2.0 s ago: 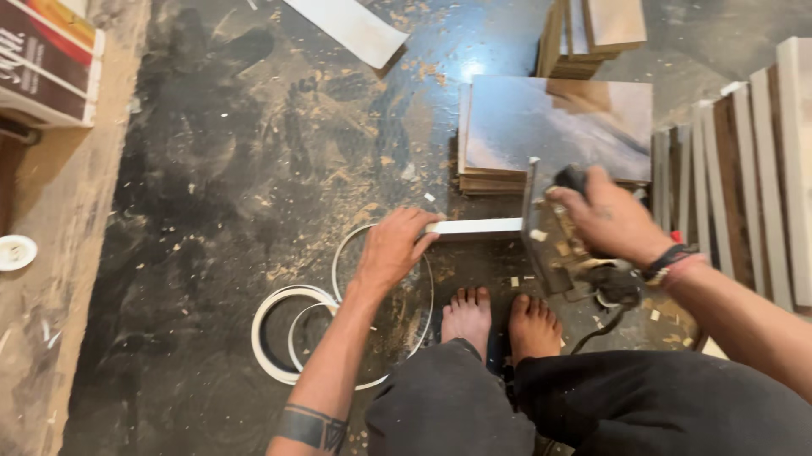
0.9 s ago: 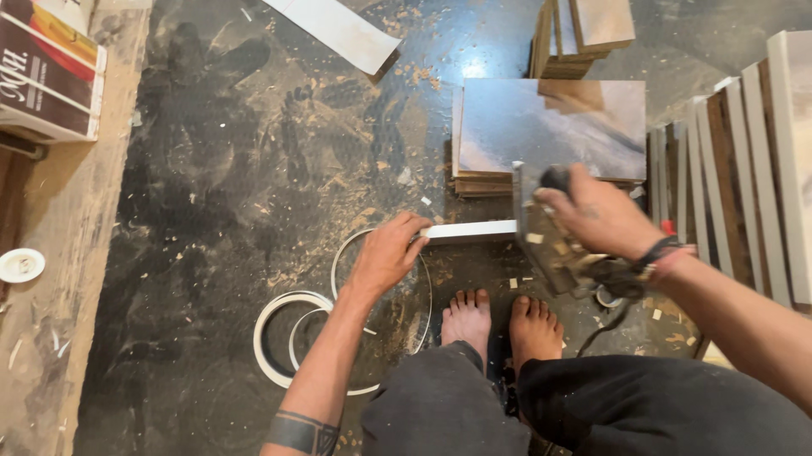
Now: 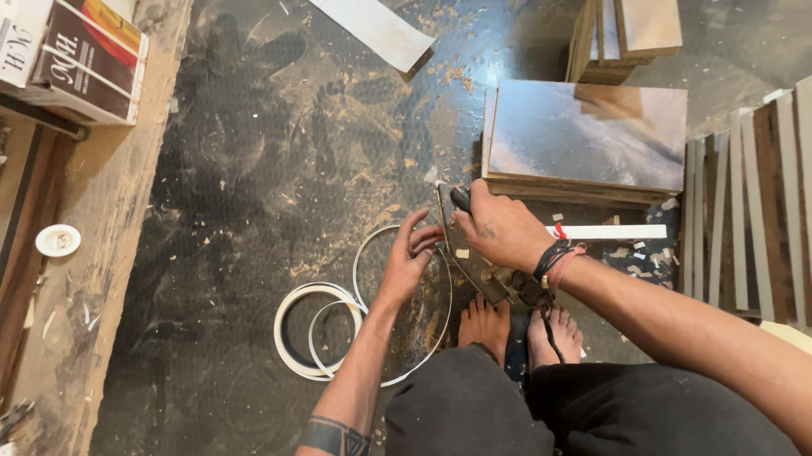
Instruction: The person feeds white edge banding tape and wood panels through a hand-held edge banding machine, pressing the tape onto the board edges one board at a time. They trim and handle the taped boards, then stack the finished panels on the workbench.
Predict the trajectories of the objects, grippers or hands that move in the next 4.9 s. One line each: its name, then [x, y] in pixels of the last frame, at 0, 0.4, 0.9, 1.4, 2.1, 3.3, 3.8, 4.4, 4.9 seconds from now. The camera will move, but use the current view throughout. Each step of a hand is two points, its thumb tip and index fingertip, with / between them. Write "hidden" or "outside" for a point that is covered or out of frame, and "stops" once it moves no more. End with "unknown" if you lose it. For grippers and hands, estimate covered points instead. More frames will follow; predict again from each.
metal clothes iron with black handle: [478, 243] [546, 243] [680, 251] [749, 430] outside stops
pink-beige marbled wood panel: [558, 234] [550, 235] [539, 238] [512, 240] [525, 244] [542, 250] [538, 247] [561, 255] [547, 251]
left hand: [431, 251]/[426, 204] [448, 243]/[449, 219] [437, 237]/[439, 224] [418, 244]/[422, 226] [428, 248]/[431, 231] [437, 256]/[440, 239] [441, 253]/[446, 234] [512, 266]/[494, 207] [479, 262]/[475, 224]
right hand: [458, 214]/[481, 204] [531, 205]/[559, 200] [685, 208]/[696, 221] [735, 398]/[735, 408] outside [467, 234]/[478, 227] [593, 196]/[591, 218] [589, 217]/[593, 226] [486, 242]/[490, 227]

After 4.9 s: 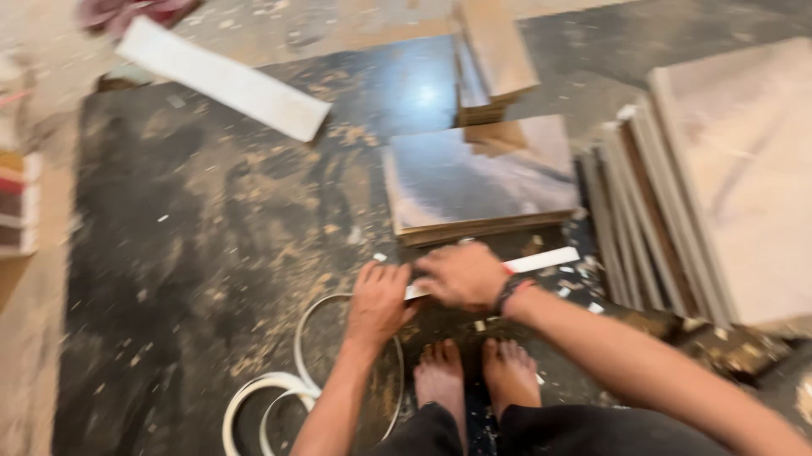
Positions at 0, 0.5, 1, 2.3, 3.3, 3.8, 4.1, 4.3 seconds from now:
left hand: [421, 302]/[407, 266] [427, 293]/[405, 269] [428, 293]/[404, 269] [430, 292]/[406, 273] [433, 295]/[413, 277] [377, 269]/[365, 267] unknown
right hand: [420, 284]/[421, 266] [521, 231]/[517, 224] [577, 243]/[565, 246] [553, 257]/[550, 241] [521, 212]/[537, 233] unknown

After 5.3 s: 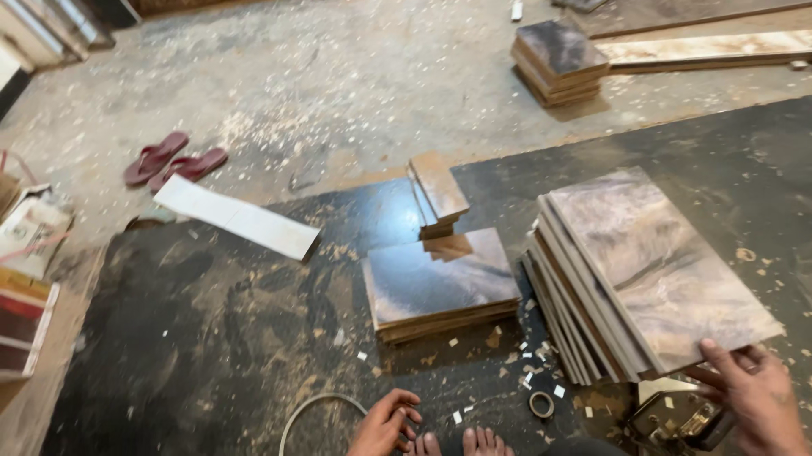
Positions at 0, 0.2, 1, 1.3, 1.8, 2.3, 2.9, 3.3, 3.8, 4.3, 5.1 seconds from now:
pink-beige marbled wood panel: [657, 269] [622, 260] stops
blue-grey marbled wood panel: [443, 276] [443, 276] [434, 286] [452, 293] [466, 365] [433, 370] [446, 365] [451, 364] [418, 380] [420, 378] [417, 384]
loose coil of white edge banding tape: [324, 428] [324, 428] outside outside outside [293, 429] [325, 439] [341, 441] [338, 434] [354, 402] [423, 387]
left hand: [411, 398]/[425, 397] [417, 442]/[423, 423] outside outside outside [422, 385]/[422, 371] [415, 385]/[410, 363] [399, 388]/[395, 371] [425, 390]/[419, 360] [458, 372]/[460, 361] [459, 373]/[459, 363]
right hand: [701, 348]/[710, 341] [485, 434]/[485, 413] [474, 326]/[449, 271] [486, 342]/[464, 298] [499, 365]/[486, 349] [479, 371]/[473, 327] [505, 358]/[496, 341] [531, 350]/[523, 336] [497, 360]/[488, 344] [529, 378]/[524, 360] [720, 387]/[697, 388]

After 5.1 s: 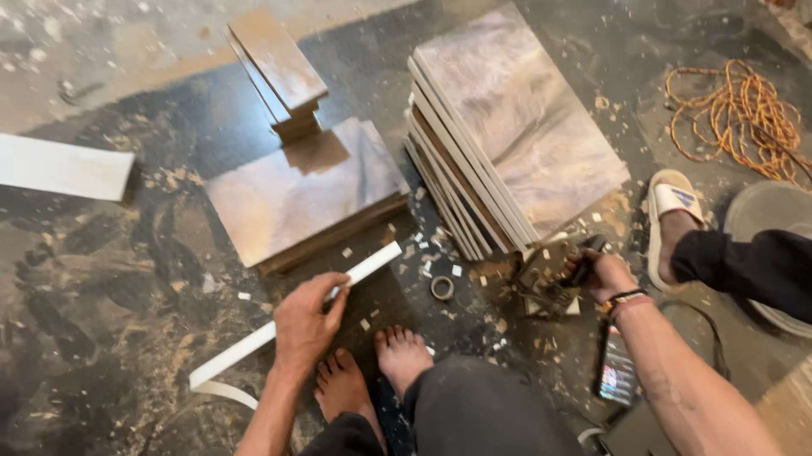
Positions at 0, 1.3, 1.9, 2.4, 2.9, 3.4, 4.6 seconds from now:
metal clothes iron with black handle: [558, 276] [370, 267] [257, 327] [387, 253] [270, 318] [166, 395] [154, 407]
blue-grey marbled wood panel: [297, 317] [300, 313] [297, 309] [304, 305] [296, 307] [308, 304] [306, 309]
loose coil of white edge banding tape: [228, 395] outside outside outside outside outside outside
left hand: [344, 290]/[343, 279] [348, 284]/[343, 278] [263, 337]/[255, 333] [266, 334]/[262, 331] [244, 349]/[235, 346] [210, 360]/[204, 349] [211, 381]/[206, 366]
right hand: [578, 235]/[562, 240] [396, 210]/[414, 198] [284, 267]/[308, 250] [404, 196]/[425, 187] [306, 251]/[342, 251] [208, 316]/[246, 296] [196, 325]/[231, 308]

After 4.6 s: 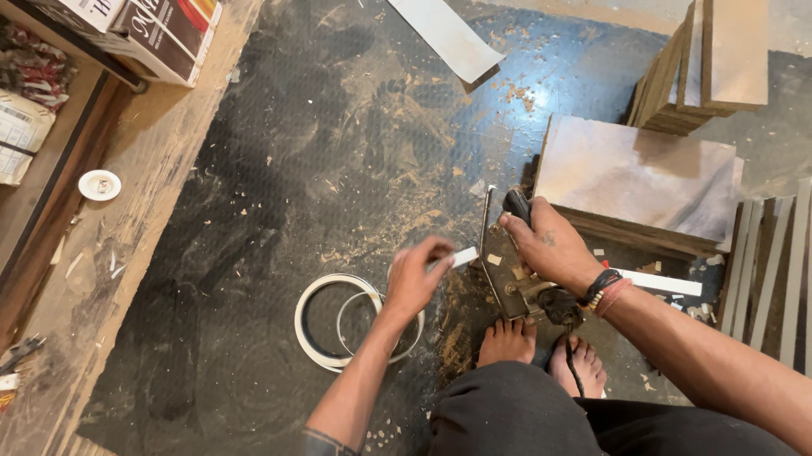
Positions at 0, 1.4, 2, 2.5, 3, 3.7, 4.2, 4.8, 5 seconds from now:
metal clothes iron with black handle: [514, 257] [607, 270] outside outside outside stops
blue-grey marbled wood panel: [587, 275] [584, 272] [583, 274] [541, 269] [575, 275] [583, 277] [581, 272] [586, 279] [576, 279]
loose coil of white edge banding tape: [381, 323] [396, 317] stops
left hand: [453, 259]/[455, 246] [484, 263]/[485, 241] [482, 260]/[485, 244] [460, 260]/[460, 243] [477, 262]/[477, 245] [498, 265]/[496, 250] [570, 267]/[598, 226] [536, 236]/[523, 217] [530, 224]/[514, 228]
right hand: [503, 217]/[521, 224] [573, 236]/[593, 237] [756, 322]/[752, 318] outside outside [605, 286]/[611, 275] [588, 294]/[604, 261] [567, 274]/[581, 257] [534, 249]/[545, 262]

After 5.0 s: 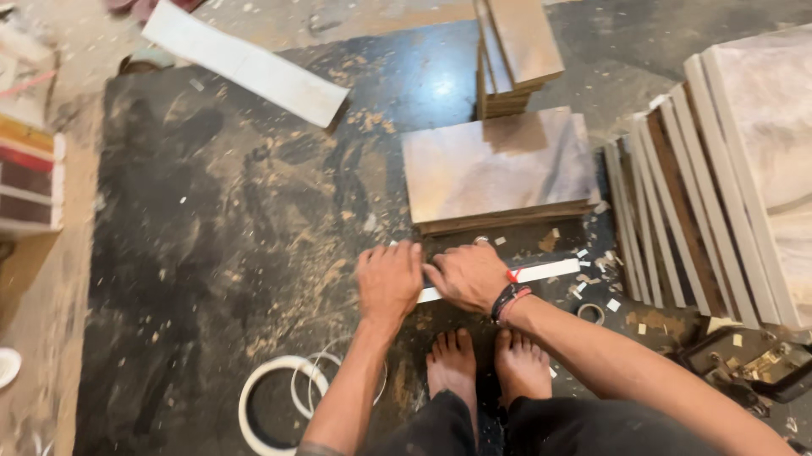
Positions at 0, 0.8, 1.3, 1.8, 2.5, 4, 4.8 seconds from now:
blue-grey marbled wood panel: [478, 280] [483, 276] [480, 274] [479, 273] [466, 280] [475, 322] outside
left hand: [418, 246]/[409, 252] [417, 245]/[406, 259] [417, 242]/[406, 258] [413, 245]/[406, 259] [405, 250]/[398, 261] [401, 322]/[400, 319] [433, 315]/[434, 305]
right hand: [429, 268]/[449, 273] [566, 190]/[545, 215] [574, 253]/[572, 258] [590, 239]/[603, 249] [484, 261]/[498, 235] [534, 298]/[544, 289] outside

